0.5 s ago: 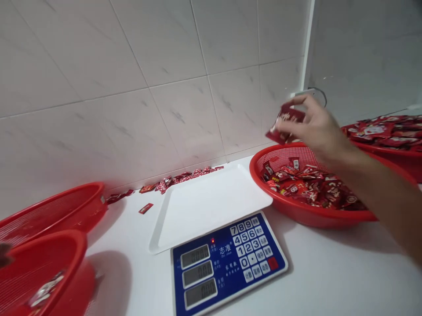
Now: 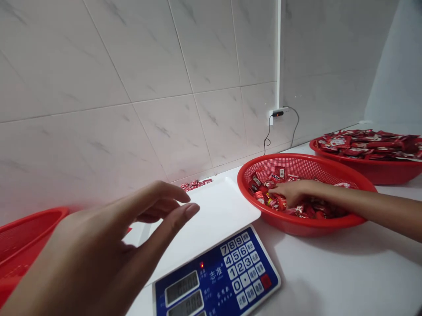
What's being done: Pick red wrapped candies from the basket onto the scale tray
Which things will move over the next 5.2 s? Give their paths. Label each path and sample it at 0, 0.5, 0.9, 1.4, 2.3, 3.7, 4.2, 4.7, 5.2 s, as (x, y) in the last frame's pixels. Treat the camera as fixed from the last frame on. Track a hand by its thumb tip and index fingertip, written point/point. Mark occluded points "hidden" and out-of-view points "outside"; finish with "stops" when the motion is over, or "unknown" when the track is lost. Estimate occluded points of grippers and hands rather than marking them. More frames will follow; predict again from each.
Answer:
handful of red and orange candies: hidden (261, 152) (201, 201) (211, 191) (218, 193) (215, 186) (208, 191) (210, 181) (203, 182)
small dark red and white candy: hidden hidden hidden hidden hidden hidden (192, 198) (167, 218) (178, 228)
right hand: (291, 209)/(266, 198) (254, 165)/(247, 154) (188, 210)/(185, 197) (194, 188)/(201, 179) (198, 180)/(207, 181) (201, 168)/(200, 176) (200, 174)/(196, 179) (206, 177)/(207, 171) (196, 180)/(195, 174)

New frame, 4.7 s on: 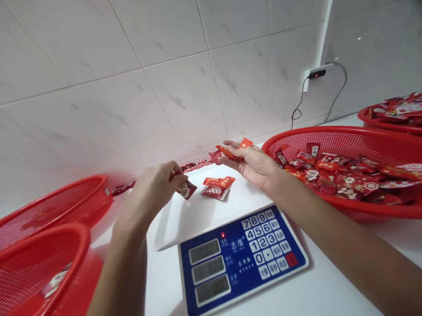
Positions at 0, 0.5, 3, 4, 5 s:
small dark red and white candy: (185, 188) (195, 197) stops
handful of red and orange candies: hidden hidden (324, 176) (218, 162) (251, 132)
large dark red packet with gold characters and flowers: hidden hidden hidden (227, 175) (203, 163)
left hand: (184, 174)/(182, 180) (204, 154)/(203, 159) (178, 161)/(179, 162) (214, 165)/(204, 182) (192, 156)/(195, 164)
right hand: (225, 148)/(226, 141) (215, 149)/(214, 141) (340, 192)/(309, 170) (208, 157)/(216, 153) (242, 120)/(247, 117)

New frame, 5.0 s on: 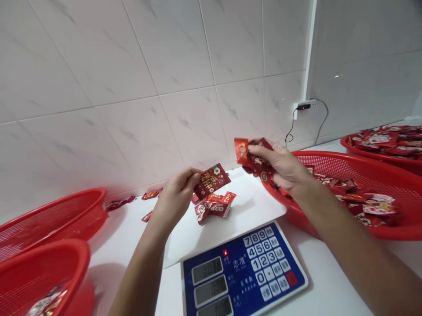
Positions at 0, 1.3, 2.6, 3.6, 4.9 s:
large dark red packet with gold characters and flowers: (211, 181) (221, 187) (216, 170) (226, 188) (223, 165)
left hand: (203, 174)/(204, 182) (204, 159)/(199, 185) (223, 175)/(215, 193) (223, 170)/(220, 190) (224, 170)/(215, 193)
right hand: (247, 148)/(251, 145) (224, 185)/(227, 198) (226, 160)/(237, 182) (222, 171)/(231, 183) (225, 166)/(232, 175)

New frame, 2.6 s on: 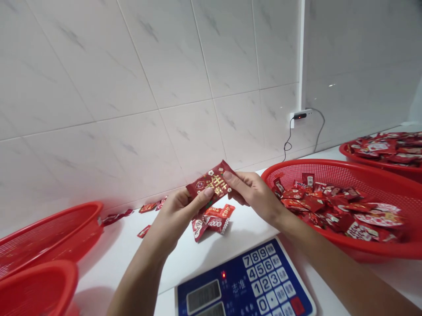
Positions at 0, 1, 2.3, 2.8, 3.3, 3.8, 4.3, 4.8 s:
large dark red packet with gold characters and flowers: (212, 185) (222, 204) (219, 180) (218, 180) (217, 185) (218, 185) (220, 186) (206, 193)
left hand: (219, 191)/(212, 209) (219, 185)/(216, 205) (220, 184)/(211, 209) (221, 185)/(210, 207) (228, 195)/(222, 207) (209, 180)/(205, 206) (202, 182)/(205, 207) (202, 183)/(197, 200)
right hand: (221, 175)/(234, 197) (217, 187)/(227, 198) (221, 182)/(228, 190) (221, 181)/(233, 190) (218, 188)/(238, 202) (220, 177)/(238, 198) (223, 175)/(242, 197) (218, 190)/(227, 208)

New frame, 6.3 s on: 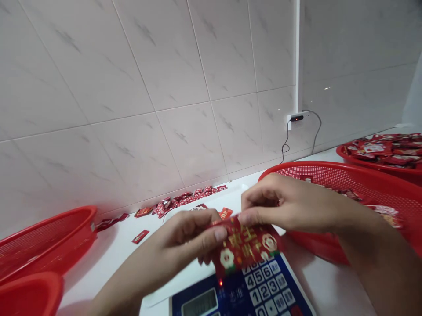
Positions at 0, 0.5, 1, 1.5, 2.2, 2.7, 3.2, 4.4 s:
large dark red packet with gold characters and flowers: (245, 246) (215, 212) (226, 210) stops
handful of mixed red candies: hidden hidden hidden hidden (223, 189) (242, 177) (240, 179) (232, 193)
small red wrapped candy: hidden hidden hidden hidden (206, 196) (209, 215) stops
red and white floral candy: hidden hidden hidden hidden hidden (246, 193) (244, 195) (238, 207)
left hand: (227, 229)/(222, 252) (201, 196)/(193, 215) (185, 188)/(187, 202) (190, 192)/(191, 208) (210, 201)/(205, 203) (199, 194)/(195, 194) (197, 193)/(196, 194) (225, 191)/(220, 190)
right hand: (234, 221)/(248, 233) (258, 185)/(261, 184) unknown

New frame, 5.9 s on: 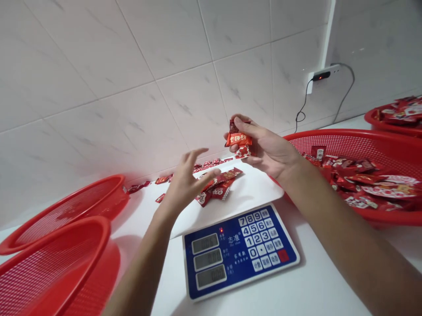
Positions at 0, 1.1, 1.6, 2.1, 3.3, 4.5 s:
large dark red packet with gold characters and flowers: (228, 176) (169, 171) hidden hidden hidden hidden
handful of mixed red candies: (239, 140) (228, 162) (225, 172) (223, 167) hidden hidden
red and white floral candy: (243, 152) (232, 174) (231, 182) (229, 178) (224, 157) (226, 178)
left hand: (221, 172)/(211, 154) (186, 174)/(184, 167) unknown
right hand: (231, 119)/(231, 120) (209, 146)/(212, 145) (209, 165)/(207, 166) (215, 170)/(206, 160) (221, 156)/(211, 142) (299, 189)/(291, 184)

